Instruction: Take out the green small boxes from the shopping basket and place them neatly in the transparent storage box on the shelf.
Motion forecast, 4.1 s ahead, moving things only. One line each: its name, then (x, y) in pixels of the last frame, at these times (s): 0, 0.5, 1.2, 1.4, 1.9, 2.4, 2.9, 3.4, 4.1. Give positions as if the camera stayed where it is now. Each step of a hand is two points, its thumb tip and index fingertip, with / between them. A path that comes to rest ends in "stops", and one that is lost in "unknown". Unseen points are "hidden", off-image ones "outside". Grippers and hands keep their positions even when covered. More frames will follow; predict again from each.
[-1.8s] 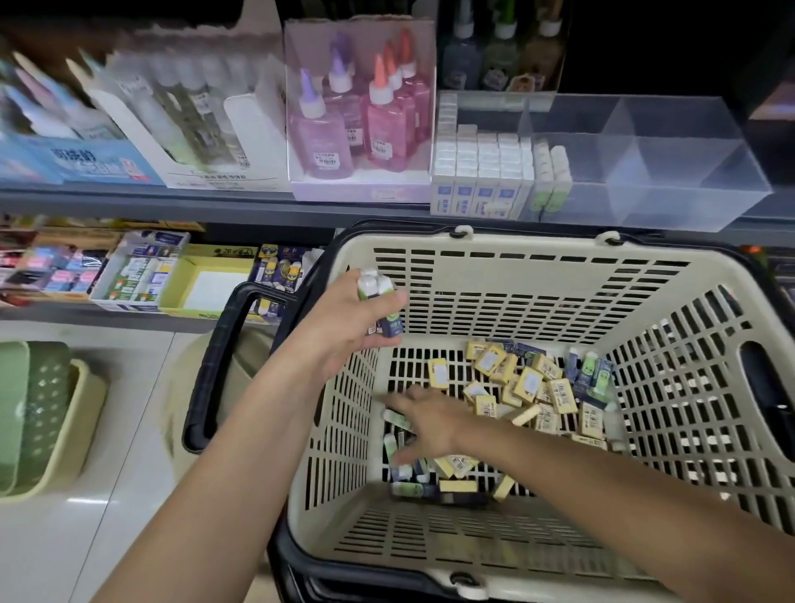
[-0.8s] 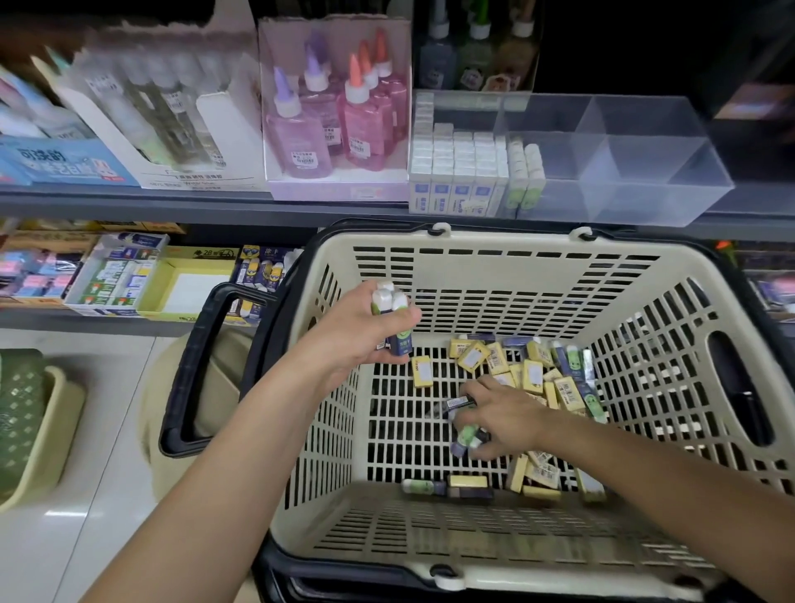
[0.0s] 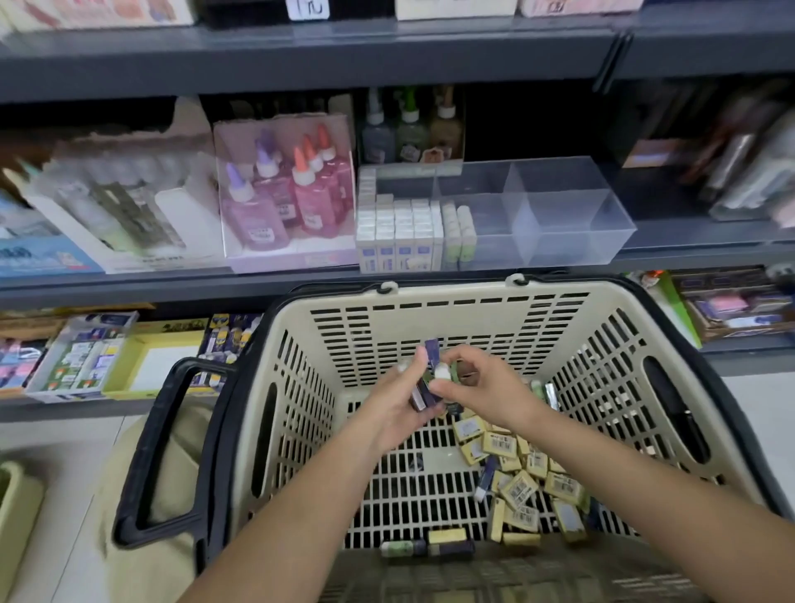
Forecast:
bunch of small green-and-navy boxes: (422, 379) (416, 375) (424, 358) (417, 321) (415, 297) (417, 303) (418, 305) (421, 301) (450, 288)
small green-and-navy box: hidden (441, 397) (465, 349) (483, 281) (470, 184) (466, 189) (460, 209) stops
left hand: (431, 345)/(445, 362) (437, 353)/(435, 357) (440, 351)/(440, 335) (432, 316)/(433, 297) (428, 294)/(429, 270) (433, 300)/(434, 278) (432, 301)/(434, 281) (438, 290)/(437, 275) (475, 274)/(470, 271)
right hand: (427, 387)/(433, 371) (426, 383)/(442, 375) (464, 340)/(464, 329) (483, 271)/(490, 263) (475, 178)/(472, 175) (467, 183)/(462, 182) (465, 199)/(464, 200) (475, 206)/(470, 210) (484, 261)/(480, 249)

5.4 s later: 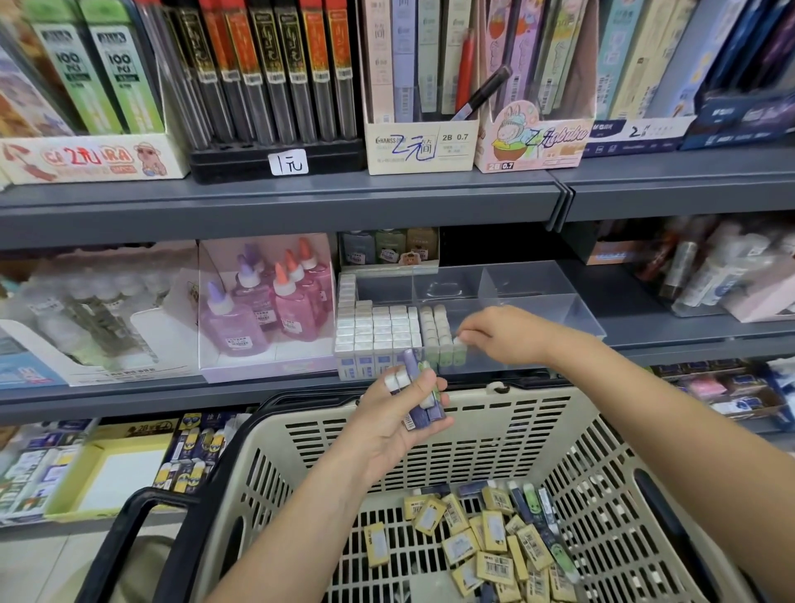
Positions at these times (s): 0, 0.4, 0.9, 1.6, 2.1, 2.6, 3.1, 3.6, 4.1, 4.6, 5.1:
bunch of small green-and-navy boxes: (416, 390) (425, 386) (405, 389) (410, 387) (420, 380) (404, 387) (411, 387) (417, 379) (399, 381) (398, 375) hidden
small green-and-navy box: hidden (446, 374) (475, 308) (459, 337) stops
small green-and-navy box: hidden hidden hidden hidden (439, 365) (463, 314) (458, 329) stops
small green-and-navy box: hidden hidden hidden hidden hidden hidden hidden (446, 370) (456, 311) (454, 319) (454, 319)
left hand: (435, 378)/(436, 375) (442, 372)/(447, 363) (428, 374)/(420, 371) (431, 377)/(429, 369) (442, 351)/(442, 351) (421, 367)/(426, 365) (428, 381)/(428, 370) (443, 366)/(448, 355) (414, 367)/(425, 353) (421, 367)/(423, 357) (445, 360)/(443, 346)
right hand: (459, 331)/(454, 336) (439, 377)/(429, 355) (473, 301)/(471, 302) (474, 319)/(461, 330) (435, 381)/(430, 347) (464, 299)/(461, 301) (468, 316)/(453, 313) (444, 355)/(447, 357) (455, 303)/(455, 303) (467, 303)/(459, 314) (432, 343)/(439, 343)

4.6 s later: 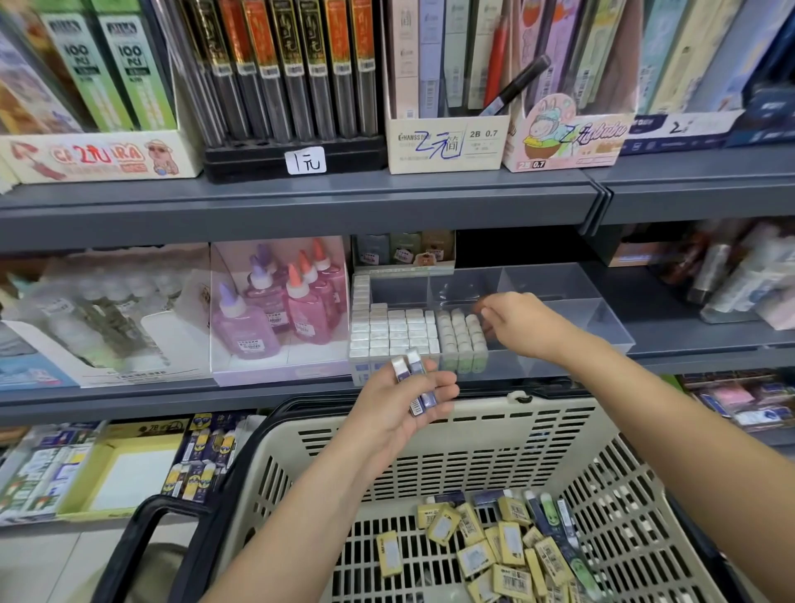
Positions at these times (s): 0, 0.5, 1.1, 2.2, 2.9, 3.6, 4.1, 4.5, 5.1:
small green-and-navy box: hidden (452, 358) (480, 295) (471, 316) stops
small green-and-navy box: hidden (424, 366) (433, 377) (483, 368) (493, 357) stops
small green-and-navy box: hidden hidden hidden hidden hidden (455, 501) (442, 518) (439, 522) (428, 559)
small green-and-navy box: hidden hidden hidden hidden hidden (488, 502) (483, 512) (487, 529) (483, 527)
left hand: (439, 375)/(441, 364) (465, 368)/(463, 353) (430, 371)/(447, 361) (486, 372)/(483, 357) (442, 399)/(446, 386) (440, 501)/(442, 498) (449, 524)/(439, 507) (449, 530)/(436, 522) (429, 530)/(430, 519)
right hand: (486, 307)/(477, 318) (452, 350)/(459, 350) (485, 293)/(480, 290) (483, 357)/(477, 348) (501, 339)/(489, 342) (503, 524)/(500, 511) (494, 515)/(484, 488) (496, 525)/(485, 512) (487, 528)/(483, 521)

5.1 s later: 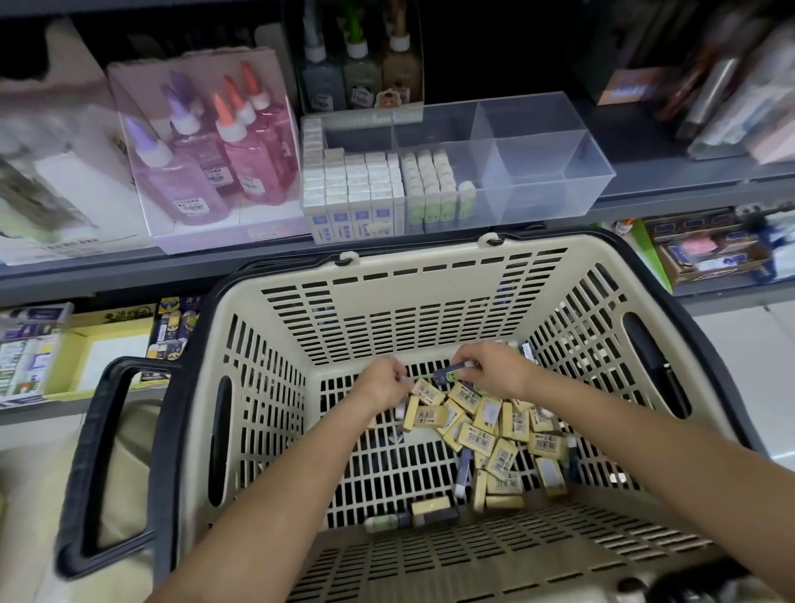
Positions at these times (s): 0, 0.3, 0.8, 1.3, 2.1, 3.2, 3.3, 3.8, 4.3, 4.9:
small green-and-navy box: (404, 400) (425, 366) (422, 405) (399, 391) (391, 394) (375, 401) (373, 398) (372, 393) (367, 392) (402, 345)
small green-and-navy box: (453, 370) (429, 356) (433, 396) (410, 400) (398, 382) (383, 383) (381, 379) (379, 374) (372, 378) (411, 331)
small green-and-navy box: (462, 474) (462, 474) (462, 474) (462, 474) (404, 396) (385, 403) (383, 400) (381, 397) (374, 398) (413, 358)
small green-and-navy box: (436, 517) (436, 517) (436, 517) (436, 517) (436, 517) (393, 491) (379, 503) (388, 487) (406, 406) (432, 346)
small green-and-navy box: (386, 522) (386, 522) (386, 522) (386, 522) (386, 522) (386, 522) (386, 522) (387, 501) (418, 413) (450, 348)
left hand: (405, 378)/(405, 370) (415, 365)/(420, 350) (441, 385)/(446, 396) (410, 361)/(427, 391) (421, 377)/(416, 373) (404, 387)/(402, 377) (403, 386)/(401, 376) (401, 382)/(398, 372) (397, 382)/(394, 372) (443, 342)/(437, 328)
right hand: (456, 371)/(453, 366) (440, 362)/(439, 359) (440, 390)/(441, 382) (465, 454)/(447, 450) (425, 412)/(421, 406) (401, 495)/(402, 488) (387, 506)/(392, 495) (395, 505)/(401, 473) (409, 434)/(424, 420) (445, 348)/(445, 342)

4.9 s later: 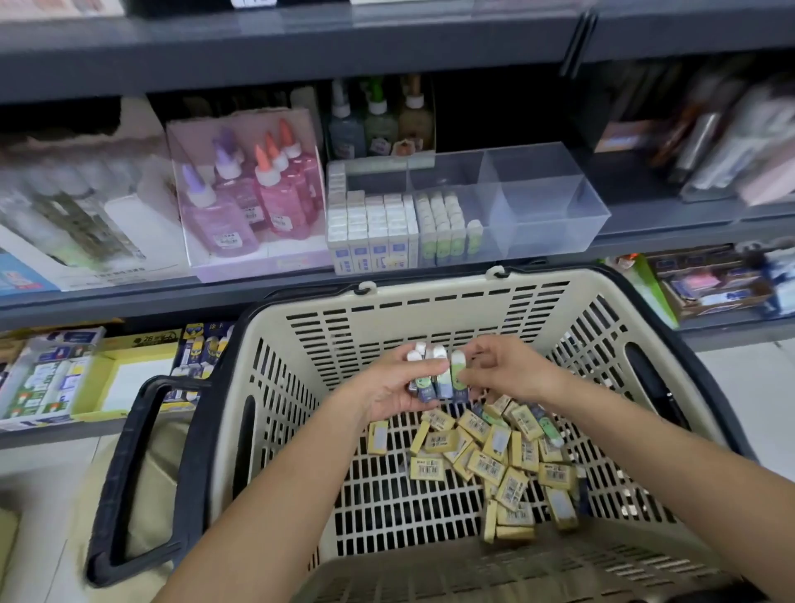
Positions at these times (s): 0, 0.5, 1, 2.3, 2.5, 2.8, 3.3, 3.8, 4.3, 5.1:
small green-and-navy box: (414, 372) (414, 278) (407, 299) (406, 302) (406, 302) (407, 302) (410, 297) (424, 272) (409, 287) (408, 287)
small green-and-navy box: (422, 359) (409, 254) (406, 272) (403, 274) (403, 274) (404, 274) (405, 268) (427, 249) (413, 264) (412, 264)
small green-and-navy box: (442, 373) (437, 270) (431, 290) (429, 294) (428, 293) (430, 295) (434, 287) (485, 213) (470, 208) (469, 219)
small green-and-navy box: (460, 375) (495, 185) (469, 222) stops
left hand: (452, 369)/(447, 356) (446, 268)/(434, 251) (441, 286)/(429, 272) (438, 288)/(428, 275) (437, 289)/(428, 275) (437, 289)/(428, 275) (443, 278)/(433, 267) (456, 251)/(447, 246) (441, 266)/(431, 262) (439, 268)/(430, 262)
right hand: (455, 376)/(455, 370) (493, 190)/(495, 190) (472, 210)/(465, 222) (461, 221)/(477, 228) (468, 223)/(485, 224) (465, 214)/(480, 225) (475, 198)/(472, 203) (492, 199)/(491, 193) (467, 203)/(470, 201) (470, 218)/(476, 234)

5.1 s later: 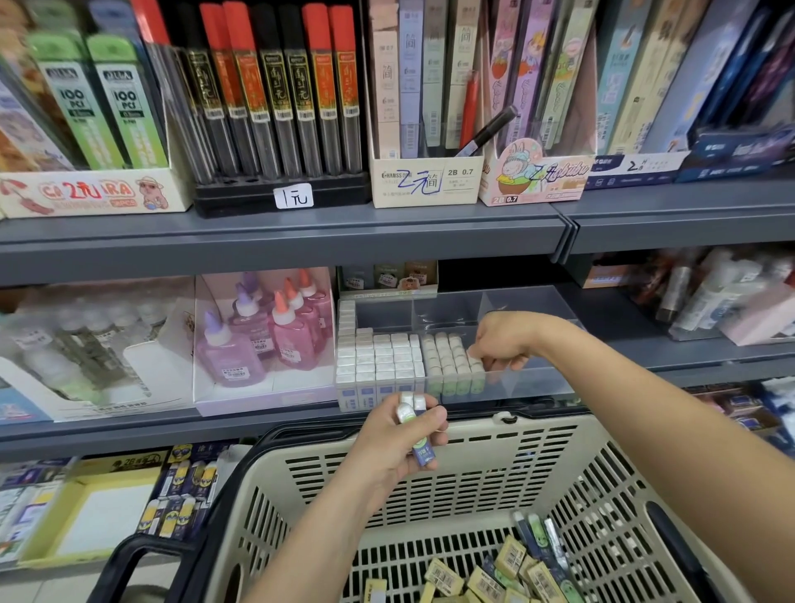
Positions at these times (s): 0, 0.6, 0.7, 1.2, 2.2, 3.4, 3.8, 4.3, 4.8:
small green-and-navy box: (416, 433) (427, 407) (432, 405) (414, 392) (432, 389) (415, 394) (420, 388) stops
small green-and-navy box: (420, 408) (423, 399) (424, 397) (426, 391) (451, 384) (477, 328) (475, 334) (471, 339) (467, 341)
small green-and-navy box: hidden (440, 418) (454, 412) (486, 325) hidden (473, 352) stops
left hand: (448, 414)/(439, 406) (459, 418)/(458, 392) (468, 411)/(464, 389) (438, 390)/(442, 377) (452, 380)/(462, 377) (433, 383)/(444, 376) (437, 395)/(446, 382) stops
right hand: (475, 356)/(481, 370) (474, 353)/(458, 353) (454, 384)/(440, 375) (491, 313)/(499, 314) (458, 369)/(440, 360) (481, 318)/(476, 312) (480, 319)/(474, 318) (480, 325)/(476, 324) (478, 340)/(467, 344)

